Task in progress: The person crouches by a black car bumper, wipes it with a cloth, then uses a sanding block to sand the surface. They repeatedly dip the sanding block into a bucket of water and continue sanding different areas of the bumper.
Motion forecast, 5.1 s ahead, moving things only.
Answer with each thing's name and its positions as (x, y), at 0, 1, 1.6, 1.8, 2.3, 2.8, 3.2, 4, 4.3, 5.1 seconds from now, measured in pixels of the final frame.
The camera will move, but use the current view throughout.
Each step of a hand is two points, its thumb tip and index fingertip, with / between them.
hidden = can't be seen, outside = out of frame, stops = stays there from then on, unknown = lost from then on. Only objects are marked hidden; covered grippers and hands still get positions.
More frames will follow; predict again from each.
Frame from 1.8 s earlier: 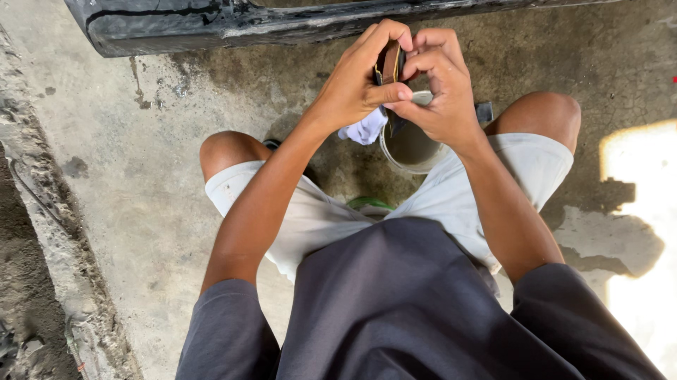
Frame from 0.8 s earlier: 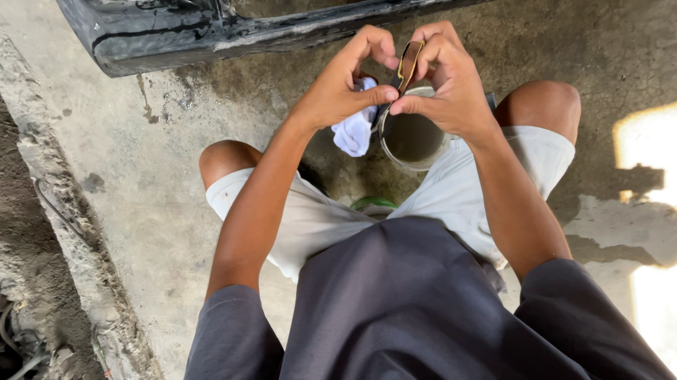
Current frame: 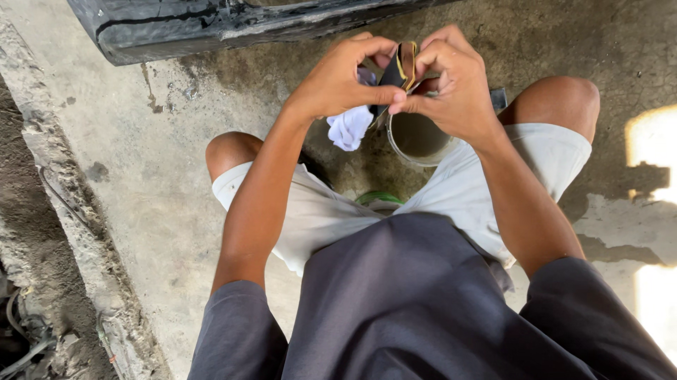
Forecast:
black sandpaper sheet with yellow backing: (394, 76) (397, 66) (384, 42) (397, 45) (403, 56) (404, 54) (413, 64) (416, 85) (413, 76) (411, 75)
brown wooden sanding block: (406, 61) (403, 45) (364, 17) (357, 24) (366, 33) (378, 41) (380, 52) (385, 77) (377, 63) (377, 62)
pale lavender-white cloth: (350, 122) (367, 116) (380, 96) (380, 96) (383, 111) (383, 105) (388, 114) (379, 126) (381, 122) (384, 119)
left hand: (401, 103)/(398, 58) (412, 81)/(381, 51) (395, 37)/(370, 8) (391, 32)/(368, 20) (395, 40)/(377, 39) (358, 24)/(379, 28) (361, 31)/(383, 35) (370, 47)/(395, 55) (355, 30)/(386, 48) (359, 43)/(378, 46)
right hand: (393, 103)/(420, 81) (410, 81)/(417, 74) (401, 72)/(409, 51) (405, 62)/(415, 40) (419, 64)/(427, 58) (405, 75)/(422, 45) (409, 83)/(424, 56) (420, 93)/(433, 75) (413, 86)/(426, 64) (398, 89)/(417, 67)

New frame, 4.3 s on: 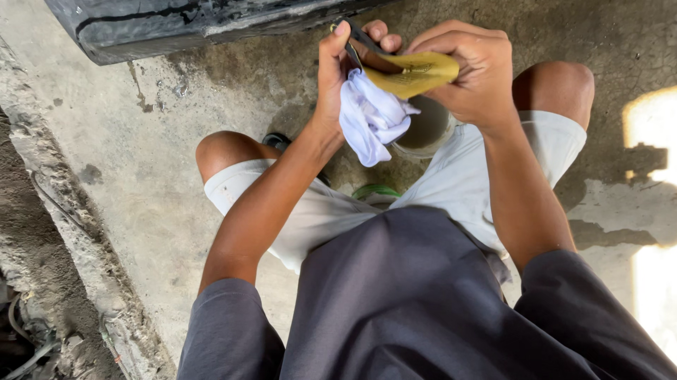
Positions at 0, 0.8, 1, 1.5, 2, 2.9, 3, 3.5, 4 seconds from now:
black sandpaper sheet with yellow backing: (402, 68) (401, 66) (395, 59) (394, 104) (398, 109) (375, 65) (374, 64) (388, 54) (397, 28)
brown wooden sanding block: (365, 55) (365, 54) (373, 61) (380, 112) (385, 122) (358, 84) (362, 80) (388, 65) (383, 34)
pale lavender-white cloth: (371, 116) (374, 112) (375, 109) (354, 138) (354, 146) (364, 121) (365, 122) (370, 114) (372, 104)
left hand: (341, 22)/(373, 39) (345, 35)/(365, 38) (356, 42)/(370, 37) (387, 104)/(387, 85) (398, 121)/(418, 91) (353, 58)/(390, 42) (353, 53)/(383, 37) (378, 41)/(381, 31) (385, 23)/(368, 2)
right hand: (403, 78)/(415, 55) (388, 82)/(406, 58) (397, 76)/(407, 62) (406, 131)/(413, 109) (406, 119)/(438, 72) (390, 84)/(421, 67) (385, 89)/(405, 69) (387, 82)/(403, 41) (393, 82)/(414, 3)

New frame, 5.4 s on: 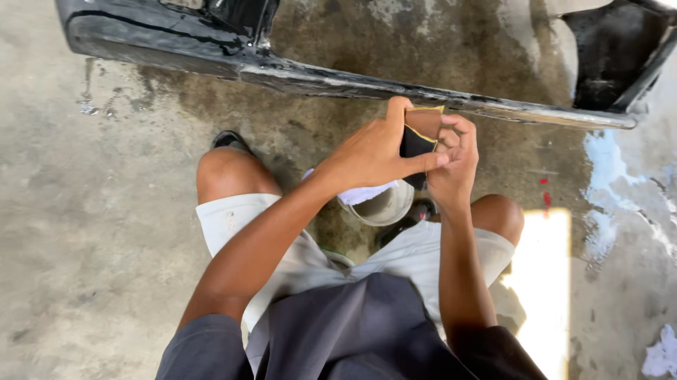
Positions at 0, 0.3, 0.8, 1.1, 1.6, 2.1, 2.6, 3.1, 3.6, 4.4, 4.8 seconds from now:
black sandpaper sheet with yellow backing: (419, 146) (433, 148) (431, 118) (400, 106) (170, 95) (106, 75) (109, 76) (296, 82) (369, 146) (373, 138) (379, 146)
brown wooden sanding block: (424, 123) (448, 117) (440, 88) (436, 112) (330, 157) (265, 117) (250, 130) (395, 112) (408, 130) (368, 111) (374, 121)
pale lavender-white cloth: (362, 192) (368, 180) (376, 155) (333, 159) (223, 170) (211, 120) (184, 99) (262, 138) (312, 161) (329, 157) (327, 160)
left hand: (441, 162)/(408, 113) (444, 173)/(453, 82) (422, 127)/(413, 69) (398, 121)/(378, 91) (159, 122)/(124, 83) (76, 94)/(86, 67) (166, 73)/(115, 45) (283, 105)/(273, 68) (356, 152)/(353, 127) (375, 135)/(360, 107) (369, 137)/(360, 114)
right hand: (422, 143)/(444, 114) (446, 132)/(458, 101) (443, 114)/(448, 94) (434, 123)/(440, 99) (338, 160)/(326, 147) (287, 116)/(258, 107) (268, 138)/(262, 119) (408, 114)/(406, 97) (418, 124)/(410, 112) (384, 127)/(379, 125) (404, 133)/(382, 127)

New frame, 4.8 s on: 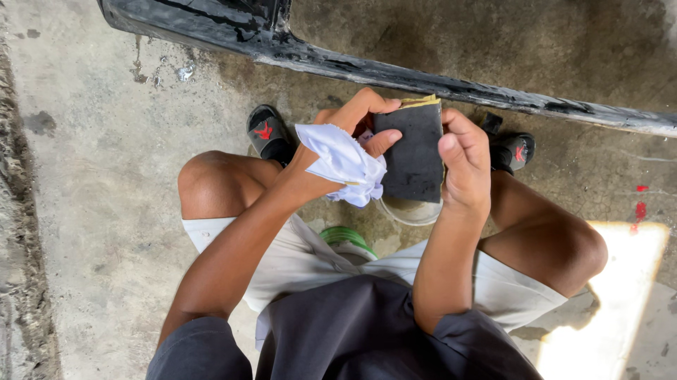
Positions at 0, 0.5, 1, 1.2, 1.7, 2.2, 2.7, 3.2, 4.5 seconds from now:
black sandpaper sheet with yellow backing: (413, 150) (406, 174) (405, 194) (407, 194) (414, 200) (410, 208) (406, 207) (409, 192) (405, 178)
brown wooden sanding block: (411, 116) (419, 130) hidden hidden hidden (438, 181) hidden hidden (422, 145)
pale lavender-white cloth: (345, 164) (343, 176) (355, 183) (352, 181) (354, 179) (353, 174) (355, 176) (364, 178) (365, 178)
left hand: (399, 139)/(393, 108) (396, 160)/(392, 130) (401, 175)/(395, 151) (404, 169)/(394, 145) (409, 171)/(411, 151) (407, 161)/(405, 153) (411, 167)/(408, 155) (411, 161)/(412, 145) (407, 153)/(407, 143)
right hand: (447, 137)/(424, 122) (436, 162)/(418, 130) (435, 188)/(420, 156) (442, 178)/(415, 162) (445, 186)/(445, 140) (439, 217)/(426, 156) (410, 214)/(416, 156) (438, 173)/(424, 144) (424, 169)/(426, 157)

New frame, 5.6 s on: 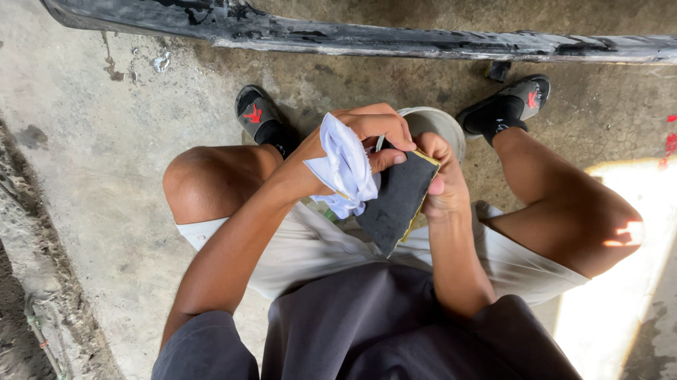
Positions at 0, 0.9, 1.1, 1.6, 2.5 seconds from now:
black sandpaper sheet with yellow backing: (400, 198) (392, 198) (394, 200) (387, 204) (432, 156)
pale lavender-white cloth: (343, 167) (335, 163) (340, 176) (340, 184) (210, 165)
left hand: (407, 162)/(402, 148) (401, 161)/(402, 145) (406, 175)/(423, 146) (396, 191)/(420, 169) (240, 122)/(244, 115)
right hand: (438, 184)/(431, 166) (427, 181)/(420, 169) (431, 174)/(424, 149) (431, 184)/(410, 163) (429, 133)/(435, 134)

